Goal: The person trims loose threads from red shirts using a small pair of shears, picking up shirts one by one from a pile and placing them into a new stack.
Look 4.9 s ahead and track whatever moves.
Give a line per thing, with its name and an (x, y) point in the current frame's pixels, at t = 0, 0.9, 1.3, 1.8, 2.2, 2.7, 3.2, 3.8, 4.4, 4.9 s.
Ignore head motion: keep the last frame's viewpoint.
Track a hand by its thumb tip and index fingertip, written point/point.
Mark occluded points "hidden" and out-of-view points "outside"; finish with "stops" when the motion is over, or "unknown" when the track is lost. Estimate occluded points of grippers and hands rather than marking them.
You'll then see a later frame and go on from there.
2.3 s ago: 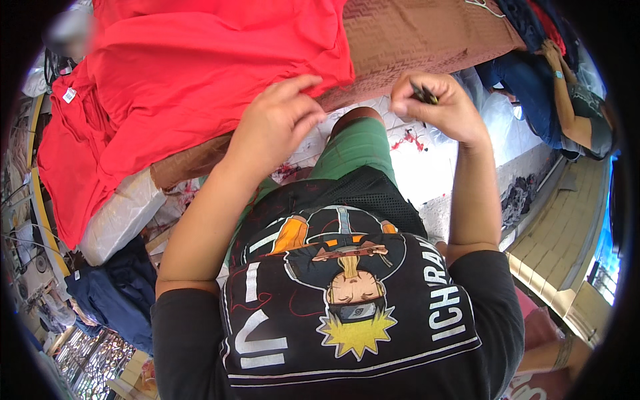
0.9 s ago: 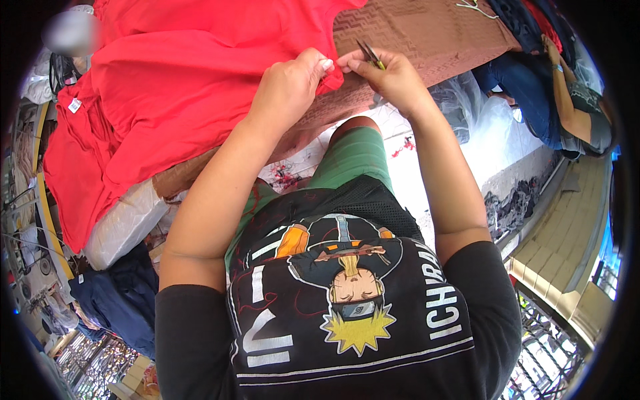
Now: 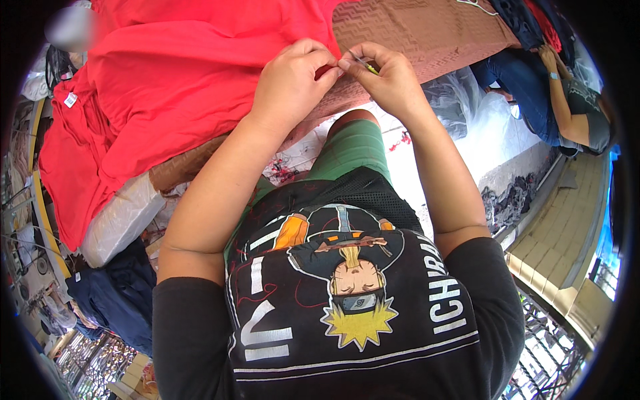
small thread shears: (364, 64) (360, 72) (359, 71) (356, 76) (357, 71) (358, 64) (357, 66) (366, 64) (354, 76) (358, 77)
left hand: (338, 67)/(331, 58) (328, 65)/(327, 66) (315, 87)/(310, 82) (329, 98)/(315, 71) (341, 86)/(317, 63) (325, 68)/(322, 60) (328, 72)/(324, 61) (328, 68)/(327, 63) (325, 66)/(325, 62) (329, 70)/(327, 65)
right hand: (342, 64)/(346, 61) (352, 78)/(353, 70) (357, 77)/(355, 67) (343, 83)/(337, 68) (334, 73)/(337, 68) (336, 67)/(337, 68) (336, 67)/(337, 70) (352, 68)/(356, 58) (349, 82)/(352, 71) (347, 82)/(349, 71)

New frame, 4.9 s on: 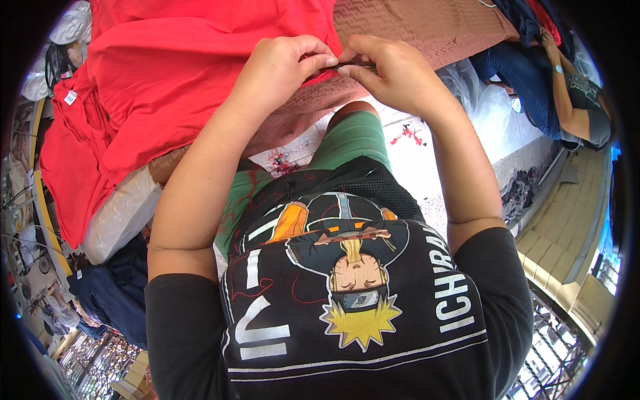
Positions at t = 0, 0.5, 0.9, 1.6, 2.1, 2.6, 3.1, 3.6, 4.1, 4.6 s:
small thread shears: (355, 65) (373, 72) (352, 69) (336, 108) (332, 105) (331, 72) (363, 62) (411, 41) (384, 43) (361, 46)
red shirt: (196, 74) (193, 78) (191, 86) (188, 86) (189, 85) (184, 75) (184, 75) (184, 75) (184, 75) (189, 63)
left hand: (327, 59)/(324, 55) (291, 90)/(276, 77) (303, 92)/(298, 80) (299, 125)/(300, 116) (302, 124)/(303, 117) (264, 60)/(274, 56) (301, 173)/(317, 130) outside (352, 128)/(380, 134) (311, 63)/(308, 54)
right hand: (344, 70)/(346, 60) (360, 79)/(357, 56) (342, 78)/(337, 61) (335, 115)/(334, 99) (331, 109)/(332, 96) (318, 80)/(321, 63) (348, 64)/(348, 50) (400, 46)/(400, 24) (499, 44)/(493, 32) (335, 49)/(336, 62)

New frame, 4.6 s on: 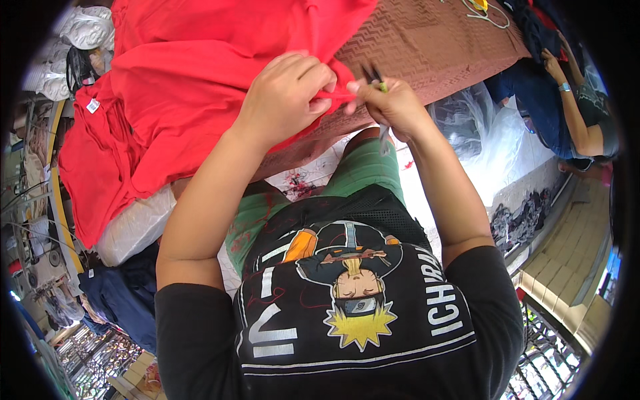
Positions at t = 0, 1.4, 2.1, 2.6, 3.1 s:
small thread shears: (375, 79) (360, 104) (369, 94) (359, 103) (386, 69)
red shirt: (212, 96) (208, 109) (215, 104) (203, 104) (197, 89)
left hand: (327, 96)/(325, 88) (319, 90)/(322, 92) (344, 116)/(337, 89) (326, 102)/(320, 72) (352, 9)/outside
right hand: (350, 82)/(351, 94) (352, 112)/(361, 93) (350, 99)/(350, 105) (343, 110)/(349, 88) (362, 65)/(370, 57)

